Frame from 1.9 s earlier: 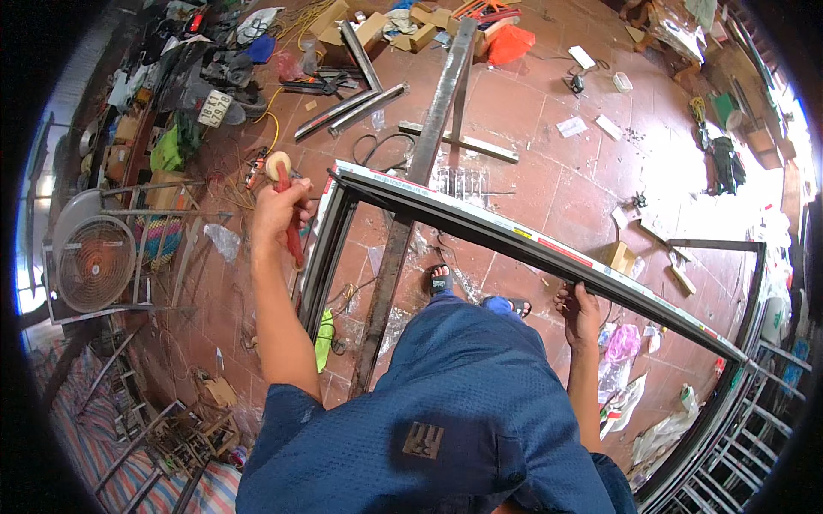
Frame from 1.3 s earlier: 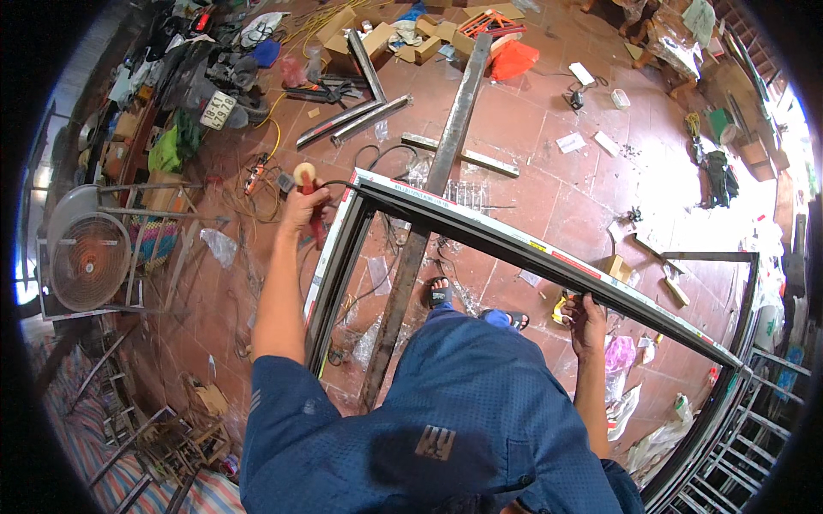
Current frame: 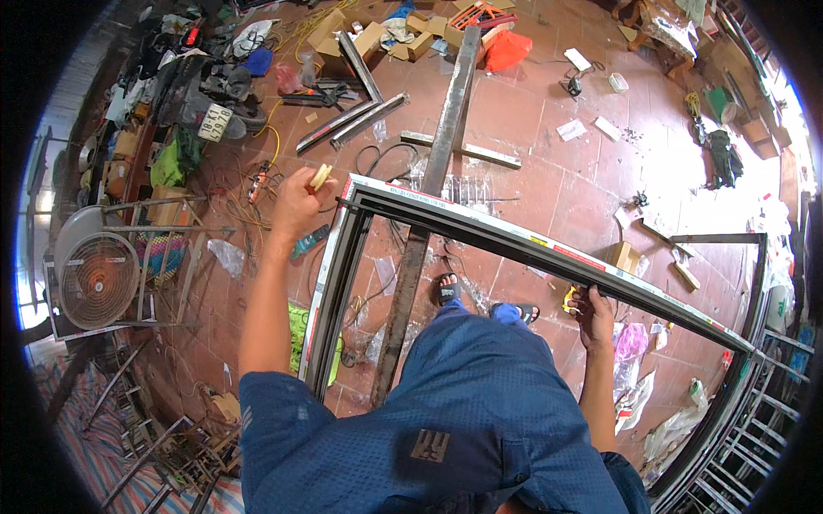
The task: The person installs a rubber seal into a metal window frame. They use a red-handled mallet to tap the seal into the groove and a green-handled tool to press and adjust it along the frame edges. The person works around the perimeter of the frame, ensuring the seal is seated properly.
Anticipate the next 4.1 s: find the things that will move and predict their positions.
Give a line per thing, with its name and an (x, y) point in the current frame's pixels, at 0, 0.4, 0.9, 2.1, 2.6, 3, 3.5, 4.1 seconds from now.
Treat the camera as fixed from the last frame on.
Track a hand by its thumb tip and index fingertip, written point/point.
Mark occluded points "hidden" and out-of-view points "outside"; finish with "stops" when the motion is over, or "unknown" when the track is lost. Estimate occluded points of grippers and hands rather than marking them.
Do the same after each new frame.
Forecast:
red-handled seal roller with cream wheel: (314, 188) (392, 240) (441, 263) (454, 255) (453, 255) (452, 254) (449, 253) (452, 260)
black rubber seal strip: (508, 247) (511, 248) (524, 255) (525, 257) (523, 258) (519, 257) stops
left hand: (333, 187)/(328, 185) (422, 235)/(421, 223) (469, 258)/(471, 241) (484, 261)/(483, 250) stops
right hand: (595, 285)/(579, 291) (595, 285)/(577, 289) (592, 284)/(577, 289) (534, 266)/(529, 266) (533, 264)/(530, 262) (522, 259)/(516, 259) (511, 255)/(505, 252) (512, 256)/(505, 253)

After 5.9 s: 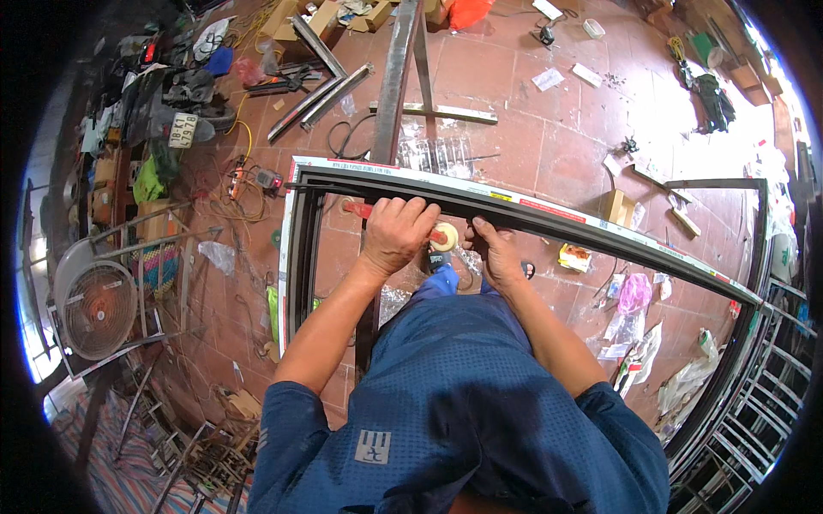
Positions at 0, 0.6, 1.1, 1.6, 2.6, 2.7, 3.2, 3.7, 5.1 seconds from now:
red-handled seal roller with cream wheel: (400, 222) (400, 216) (398, 213) (402, 212) (493, 237) (549, 232) (627, 219) stops
black rubber seal strip: (489, 216) (488, 210) (489, 211) (489, 209) (488, 207) (488, 207) (511, 211) (537, 219) (512, 208)
left hand: (429, 221)/(432, 209) (431, 217)/(433, 204) (431, 215)/(432, 204) (433, 212)/(433, 202) (476, 254)/(458, 229) (452, 236)/(444, 231) (446, 191)/(458, 197) (484, 199)/(488, 204) (444, 199)/(450, 200)
right hand: (476, 219)/(468, 220) (472, 209)/(463, 212) (457, 208)/(451, 209) (449, 203)/(444, 204) (489, 261)/(474, 221) (534, 249)/(521, 232) (616, 231)/(604, 220) (617, 228)/(604, 218) (613, 233)/(599, 223)

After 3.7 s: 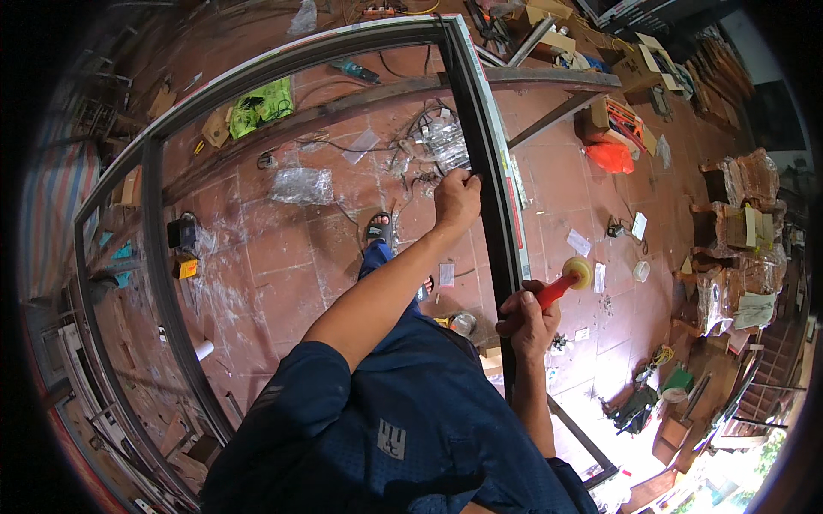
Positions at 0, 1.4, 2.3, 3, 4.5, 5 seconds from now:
red-handled seal roller with cream wheel: (543, 298) (537, 296) (531, 294) (534, 294) (545, 300) (539, 251)
black rubber seal strip: (491, 216) (482, 201) (485, 230) (483, 226) (478, 198) (484, 186)
left hand: (477, 174)/(472, 184) (457, 147)/(457, 157) (466, 215)/(468, 222) (465, 192)/(467, 196) (454, 133)/(452, 137) (470, 144)/(463, 150)
right hand: (527, 293)/(524, 282) (520, 293)/(517, 278) (517, 293)/(513, 277) (519, 291)/(515, 276) (538, 285)/(534, 285) (540, 243)/(529, 252)

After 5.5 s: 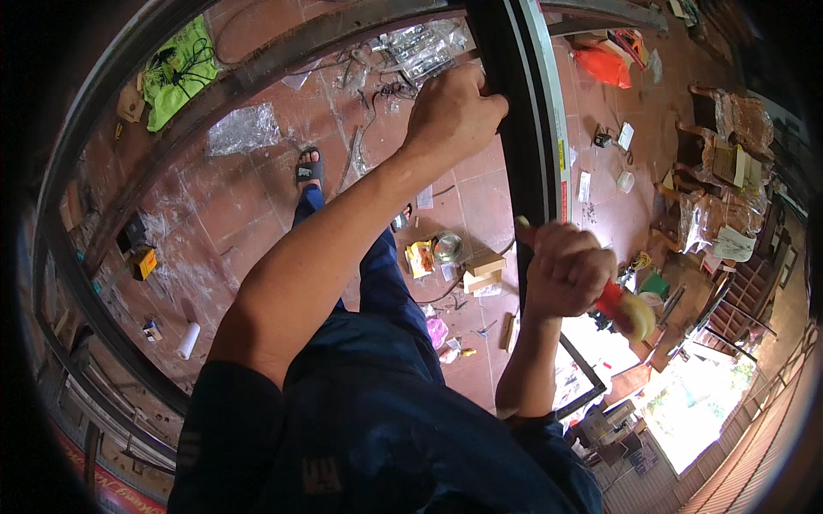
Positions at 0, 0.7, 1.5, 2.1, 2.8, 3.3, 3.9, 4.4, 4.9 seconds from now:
red-handled seal roller with cream wheel: (585, 279) (592, 265) (588, 253) (592, 216) (595, 197) (588, 186) (595, 220) (582, 254) (596, 254)
black rubber seal strip: (522, 180) (524, 175) (523, 167) (520, 153) (520, 144) (518, 137) (522, 155) (525, 183) (522, 169)
left hand: (493, 103)/(479, 105) (500, 109)/(484, 107) (502, 108)/(483, 105) (502, 110)/(483, 110) (500, 113)/(485, 114) (503, 112)/(484, 112) (504, 108)/(485, 103) (514, 156)/(503, 176) (512, 158)/(504, 159)
right hand: (595, 273)/(576, 277) (603, 252)/(583, 262) (614, 248)/(581, 255) (610, 205)/(583, 217) (611, 180)/(584, 198) (601, 168)/(572, 182) (617, 201)/(586, 220) (582, 235)/(564, 236) (617, 228)/(584, 240)

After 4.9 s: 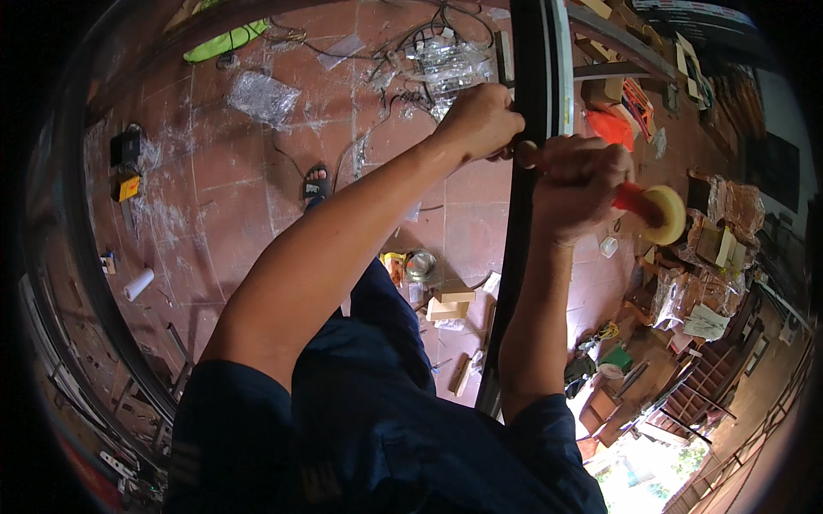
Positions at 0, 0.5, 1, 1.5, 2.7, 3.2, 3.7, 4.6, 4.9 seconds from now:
red-handled seal roller with cream wheel: (598, 185) (596, 194) (597, 224) (590, 237) (571, 329) (560, 348) (538, 337) (555, 24) (628, 114)
black rubber seal strip: (526, 137) (533, 145) (533, 153) (532, 161) (521, 196) (496, 218) (492, 196) (473, 152) (480, 168)
left hand: (519, 125)/(511, 126) (524, 120)/(513, 122) (526, 121)/(511, 121) (525, 120)/(512, 122) (519, 151)/(505, 152) (489, 283)/(479, 280) (484, 215)/(472, 210) (553, 49)/(562, 55) (626, 145)/(595, 134)
right hand: (619, 151)/(586, 174) (627, 162)/(592, 186) (628, 195)/(593, 216) (633, 223)/(592, 233) (609, 338)/(577, 332) (574, 339)/(550, 342) (543, 323)/(525, 321) (471, 122)/(451, 110) (483, 115)/(466, 101)

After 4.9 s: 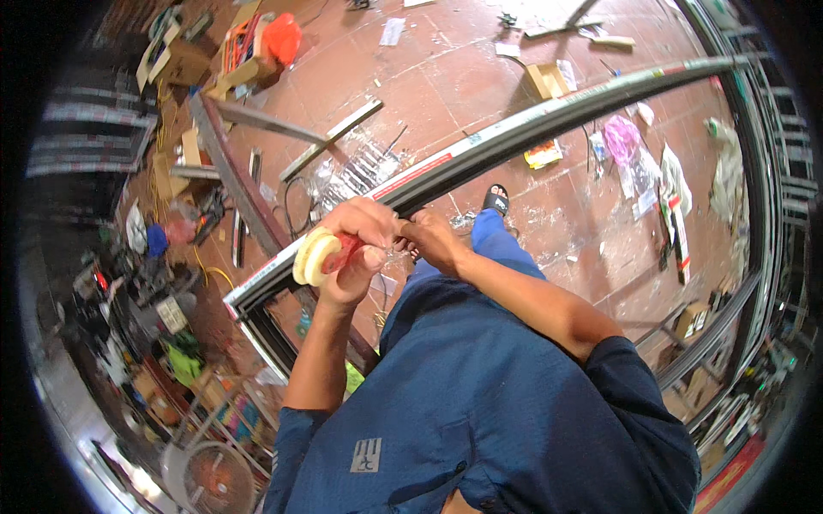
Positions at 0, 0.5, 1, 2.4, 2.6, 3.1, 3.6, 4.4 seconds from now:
red-handled seal roller with cream wheel: (347, 249) (379, 199) (391, 199) (403, 202) (429, 194) (428, 196) (428, 189) (455, 172)
black rubber seal strip: (431, 197) (447, 174) (458, 174) (459, 182) (465, 174) (469, 165) (473, 159) (479, 157)
left hand: (378, 253)/(378, 243) (395, 200)/(391, 211) (410, 205)/(399, 215) (416, 213)/(407, 218) (458, 207)/(428, 211) (460, 208)/(428, 210) (447, 201)/(425, 205) (476, 178)/(450, 190)
right hand: (393, 224)/(389, 237) (393, 216)/(387, 218) (389, 223)/(385, 227) (413, 215)/(404, 220) (418, 210)/(411, 215) (414, 203)/(407, 218) (427, 193)/(416, 203) (420, 196)/(415, 209)

